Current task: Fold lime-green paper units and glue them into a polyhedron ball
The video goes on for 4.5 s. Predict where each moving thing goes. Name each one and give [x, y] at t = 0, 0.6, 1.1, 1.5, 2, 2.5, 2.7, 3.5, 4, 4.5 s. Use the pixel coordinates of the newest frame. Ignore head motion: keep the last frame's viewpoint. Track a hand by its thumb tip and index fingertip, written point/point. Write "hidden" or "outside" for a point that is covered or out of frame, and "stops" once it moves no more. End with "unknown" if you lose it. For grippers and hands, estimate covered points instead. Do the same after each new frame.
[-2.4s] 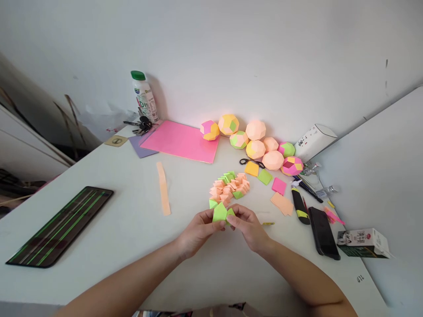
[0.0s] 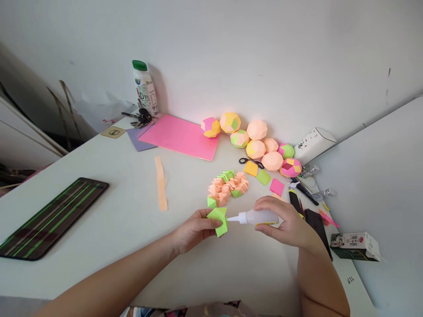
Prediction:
lime-green paper assembly: [219, 220] [219, 222] [215, 222] [216, 222] [215, 220] [216, 220] [216, 220] [215, 220] [210, 213] [185, 197]
small white glue bottle: [259, 217] [261, 217] [253, 214] [250, 214] [250, 215] [251, 214] [251, 213] [252, 214] [257, 215] [254, 212]
left hand: [223, 223]/[224, 223] [222, 227]/[222, 227] [217, 231]/[222, 227] [216, 230]/[220, 226] [216, 229]/[219, 225] [216, 228]/[217, 225] [216, 227]/[217, 226] [216, 228]/[218, 225] [210, 219]/[215, 214] [185, 198]/[182, 202]
right hand: [257, 227]/[254, 213] [260, 226]/[256, 210] [255, 220]/[249, 207] [251, 220]/[246, 206] [252, 222]/[246, 210] [252, 220]/[247, 206] [251, 219]/[247, 206] [252, 220]/[247, 207] [258, 220]/[251, 208] [253, 218]/[251, 208]

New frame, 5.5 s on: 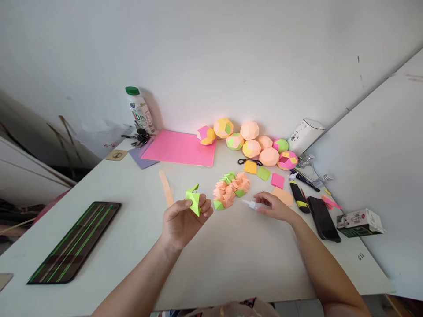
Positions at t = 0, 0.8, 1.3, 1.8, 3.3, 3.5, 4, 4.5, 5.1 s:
lime-green paper assembly: [194, 200] [198, 199] [212, 204] [215, 208] [218, 210] [219, 210] [219, 212] [221, 208] [218, 207]
folded lime-green paper unit: [218, 205] [218, 205] [219, 203] [229, 207] [232, 210] [231, 212] [230, 212] hidden hidden
left hand: [195, 201]/[191, 206] [200, 200]/[197, 204] [212, 205]/[215, 208] [217, 212]/[222, 210] [221, 215]/[223, 212] [222, 215]/[223, 216] [224, 214]/[224, 216] [225, 212]/[227, 212] [220, 206]/[221, 208]
right hand: [257, 209]/[254, 200] [226, 211]/[226, 209] [219, 211]/[220, 214] [230, 214]/[231, 218] [234, 210]/[236, 222] [233, 211]/[236, 223] [231, 212]/[232, 222] [230, 214]/[228, 224] [261, 210]/[257, 207]

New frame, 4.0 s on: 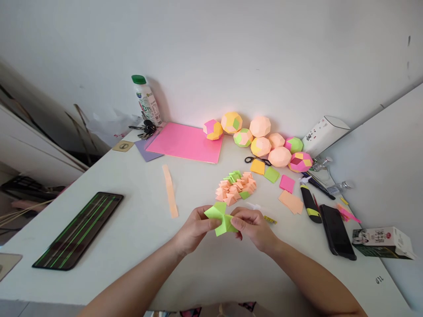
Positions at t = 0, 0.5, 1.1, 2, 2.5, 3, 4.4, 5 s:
small white glue bottle: [266, 216] [266, 216] [261, 212] [251, 227] stops
left hand: [224, 221]/[224, 223] [225, 218]/[228, 218] [221, 211]/[222, 212] [223, 223]/[226, 220] [223, 224]/[225, 221] [223, 224]/[224, 221] stops
right hand: [232, 219]/[233, 230] [231, 222]/[228, 231] [266, 217]/[262, 213] [252, 234]/[242, 224] [250, 238]/[243, 225] [246, 242]/[247, 226] [249, 230]/[241, 221] [245, 237]/[243, 225]

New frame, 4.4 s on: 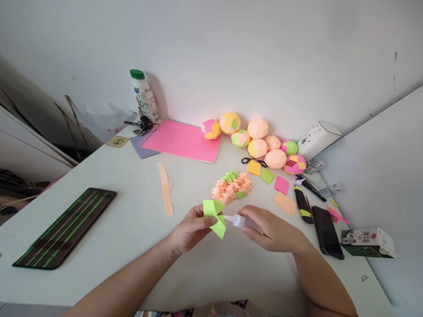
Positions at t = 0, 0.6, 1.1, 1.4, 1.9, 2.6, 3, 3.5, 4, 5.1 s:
lime-green paper assembly: [215, 217] [215, 216] [216, 216] [217, 217] [207, 206] [215, 213] [216, 213] [216, 213] [218, 218] [219, 220]
small white glue bottle: [247, 224] [244, 226] [246, 227] [251, 221] [259, 219] [266, 216] [271, 213] stops
folded lime-green paper unit: [241, 195] [241, 195] [241, 195] [241, 195] [241, 195] [239, 196] [237, 198] [239, 198] [233, 227] [234, 230]
left hand: [218, 220]/[221, 217] [219, 219]/[220, 216] [220, 220]/[222, 216] [220, 222]/[222, 216] [208, 207]/[210, 207] [215, 215]/[217, 215] [215, 215]/[218, 215] [217, 217]/[218, 218] [221, 223]/[225, 220] [222, 226]/[231, 222]
right hand: [245, 228]/[237, 220] [241, 235]/[239, 224] [238, 235]/[240, 222] [245, 227]/[246, 217] [259, 229]/[259, 220] [240, 197]/[239, 193] [239, 200]/[235, 196] [238, 199]/[236, 202] [233, 220]/[232, 216] [232, 221]/[230, 219]

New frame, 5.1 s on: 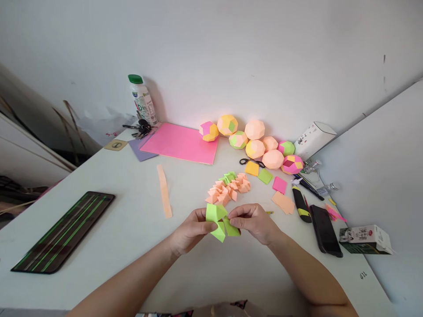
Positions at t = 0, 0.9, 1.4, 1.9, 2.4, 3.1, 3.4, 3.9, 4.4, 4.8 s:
lime-green paper assembly: [217, 220] [221, 225] [221, 224] [220, 218] [223, 211] [199, 192] [202, 193] [203, 195] [211, 202] [213, 208]
bunch of lime-green paper units: [228, 178] [228, 178] [228, 178] [228, 178] [228, 178] [225, 178] [227, 174] [220, 214] [220, 220] [227, 216]
left hand: [220, 226]/[229, 221] [222, 230]/[233, 224] [222, 229]/[231, 224] [225, 225]/[228, 217] [227, 225]/[229, 219] [199, 198]/[201, 196] [201, 200]/[204, 198] [203, 202]/[206, 203] [211, 207]/[215, 207] [214, 214]/[218, 208]
right hand: [230, 220]/[228, 218] [228, 224]/[228, 223] [226, 223]/[227, 222] [228, 222]/[231, 221] [230, 217]/[234, 218] [227, 179]/[225, 177] [230, 176]/[227, 178] [222, 214]/[215, 212] [230, 215]/[225, 215] [260, 222]/[253, 210]

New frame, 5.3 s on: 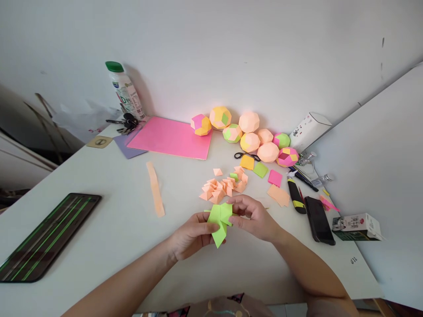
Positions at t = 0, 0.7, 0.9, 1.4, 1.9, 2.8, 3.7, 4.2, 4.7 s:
lime-green paper assembly: [220, 221] [208, 206] [209, 206] [215, 214] [215, 215] stops
small white glue bottle: [264, 204] [253, 206] [253, 203] [242, 218] [242, 219] [240, 219] [238, 228] [248, 222] [241, 220]
left hand: [220, 227]/[225, 223] [208, 209]/[213, 209] [209, 209]/[214, 208] [216, 218]/[221, 214] [215, 221]/[221, 218] stops
right hand: [229, 218]/[226, 203] [258, 219]/[250, 206] [257, 207]/[250, 205] [239, 228]/[228, 214] [237, 230]/[230, 216] [236, 227]/[230, 215] [240, 238]/[229, 227] [248, 241]/[243, 218] [242, 225]/[236, 216]

